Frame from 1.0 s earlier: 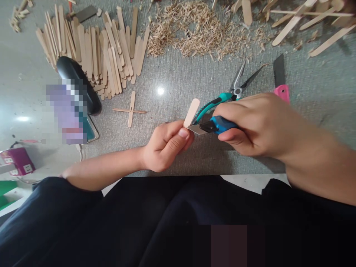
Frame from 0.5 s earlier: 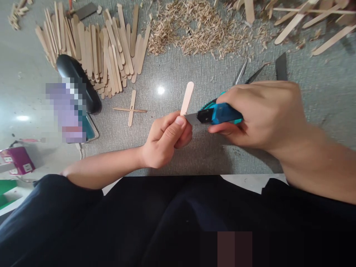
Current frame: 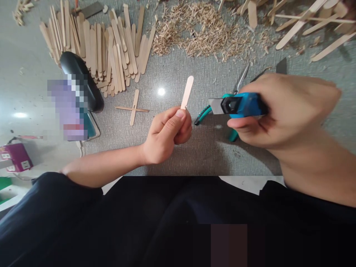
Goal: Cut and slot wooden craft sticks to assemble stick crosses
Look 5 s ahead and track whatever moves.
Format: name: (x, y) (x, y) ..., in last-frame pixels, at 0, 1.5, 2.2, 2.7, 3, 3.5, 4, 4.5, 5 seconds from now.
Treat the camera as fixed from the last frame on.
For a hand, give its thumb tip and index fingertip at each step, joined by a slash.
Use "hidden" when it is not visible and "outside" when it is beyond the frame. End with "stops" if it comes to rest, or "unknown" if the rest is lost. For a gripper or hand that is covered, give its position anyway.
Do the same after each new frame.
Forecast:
notched wooden craft stick: (184, 107) (190, 108) (191, 109) (190, 110) (191, 111) (196, 125) (192, 121) (187, 112) (184, 108)
blue utility knife: (245, 105) (226, 117) (230, 114) (233, 113) (232, 114) (230, 124) (227, 122) (227, 114) (230, 110)
left hand: (197, 110)/(177, 134) (203, 108)/(182, 134) (201, 114)/(180, 138) (196, 114)/(180, 139) (202, 119)/(181, 141) (194, 133)/(181, 155) (193, 129)/(184, 149) (197, 118)/(178, 141) (194, 103)/(178, 133)
right hand: (217, 130)/(226, 104) (221, 126)/(230, 127) (222, 126)/(228, 121) (221, 129)/(230, 119) (220, 130)/(234, 124) (220, 137)/(240, 128) (214, 134)/(227, 124) (207, 137)/(227, 115) (212, 130)/(231, 119)

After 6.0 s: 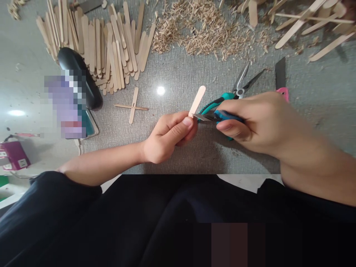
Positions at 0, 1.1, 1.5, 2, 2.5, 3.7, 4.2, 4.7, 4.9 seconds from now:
notched wooden craft stick: (192, 113) (186, 106) (190, 112) (188, 115) (185, 109) (195, 124) (190, 114) (186, 110) (187, 110)
blue utility knife: (227, 116) (227, 110) (229, 115) (224, 117) (228, 110) (227, 124) (226, 115) (234, 108) (229, 110)
left hand: (202, 121)/(181, 142) (201, 110)/(182, 133) (198, 119)/(181, 140) (195, 125)/(182, 144) (197, 110)/(178, 136) (200, 135)/(181, 151) (197, 124)/(180, 142) (197, 111)/(180, 134) (199, 116)/(180, 136)
right hand: (214, 127)/(229, 127) (211, 122)/(234, 121) (213, 128)/(239, 125) (206, 132)/(221, 121) (206, 130)/(227, 116) (213, 140)/(239, 131) (205, 135)/(225, 117) (214, 127)/(246, 119) (212, 125)/(237, 119)

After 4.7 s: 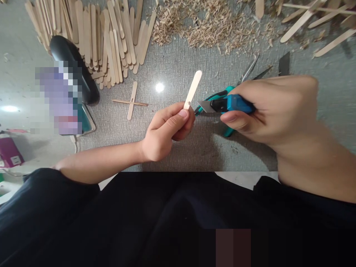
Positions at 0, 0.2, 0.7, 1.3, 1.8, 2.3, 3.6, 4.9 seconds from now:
notched wooden craft stick: (187, 105) (189, 105) (191, 106) (192, 106) (194, 109) (194, 105) (192, 105) (164, 131)
blue utility knife: (236, 104) (232, 106) (232, 107) (233, 107) (231, 112) (227, 114) (260, 85) (231, 180)
left hand: (200, 106)/(181, 131) (202, 111)/(180, 132) (204, 115)/(182, 134) (206, 111)/(179, 134) (210, 118)/(178, 138) (216, 108)/(182, 133) (203, 106)/(202, 119) (157, 167)/(161, 142)
right hand: (216, 123)/(248, 115) (214, 121)/(239, 116) (217, 123)/(235, 117) (214, 124)/(235, 117) (219, 127)/(233, 120) (222, 123)/(239, 129) (273, 88)/(237, 75) (184, 167)/(187, 146)

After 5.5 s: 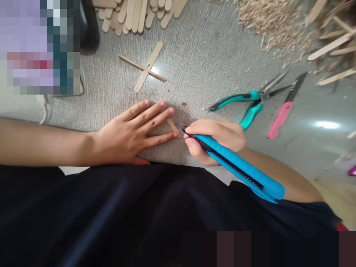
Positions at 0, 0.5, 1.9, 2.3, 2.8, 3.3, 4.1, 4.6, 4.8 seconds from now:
notched wooden craft stick: (173, 126) (175, 129) (176, 132) (177, 133) (175, 132) stops
blue utility knife: (234, 163) (227, 162) (211, 176) (212, 175) (212, 175) (208, 178) (212, 178) (213, 172) (213, 172)
left hand: (149, 162)/(179, 133) (145, 157)/(179, 135) (150, 146)/(177, 135) (149, 149)/(175, 136) (150, 145)/(177, 137) stops
right hand: (185, 137)/(184, 136) (182, 138)/(178, 137) (180, 143)/(176, 146) (181, 145)/(178, 148) (179, 146)/(176, 148) (179, 145)/(176, 148) (183, 145)/(180, 150) (181, 144)/(177, 146) (181, 144)/(175, 145)

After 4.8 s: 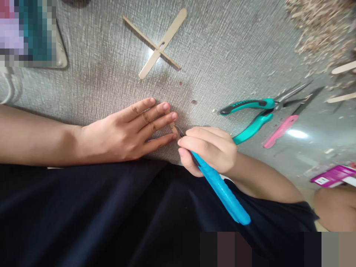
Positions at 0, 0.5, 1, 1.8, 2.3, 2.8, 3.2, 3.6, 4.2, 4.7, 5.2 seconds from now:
blue utility knife: (215, 181) (213, 181) (213, 184) (216, 181) (212, 181) (207, 183) (211, 187) (213, 183) (216, 182) (216, 186) (212, 184)
right hand: (182, 145)/(176, 146) (182, 146)/(177, 147) (182, 143)/(177, 148) (184, 145)/(181, 151) (184, 145)/(179, 152) (181, 144)/(177, 151) (186, 151)/(181, 157) (184, 147)/(180, 151) (184, 146)/(180, 150) (184, 145)/(178, 149) (186, 148)/(182, 155)

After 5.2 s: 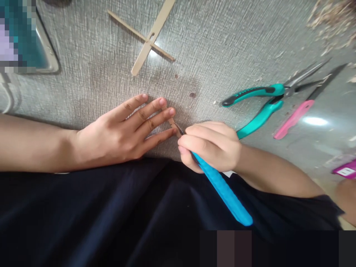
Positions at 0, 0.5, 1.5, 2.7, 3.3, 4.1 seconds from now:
notched wooden craft stick: (175, 127) (175, 128) (174, 128) (172, 100) (172, 115) (173, 116)
blue utility knife: (216, 180) (221, 180) (218, 184) (223, 174) (239, 171) (230, 167)
left hand: (146, 139)/(178, 130) (145, 142)/(175, 132) (150, 139)/(176, 130) (160, 152)/(167, 112) (157, 145)/(165, 128) (155, 140)/(162, 133)
right hand: (186, 145)/(183, 152) (184, 144)/(181, 150) (182, 142)/(177, 148) (184, 135)/(185, 135) (186, 135)/(181, 133) (184, 134)/(177, 133)

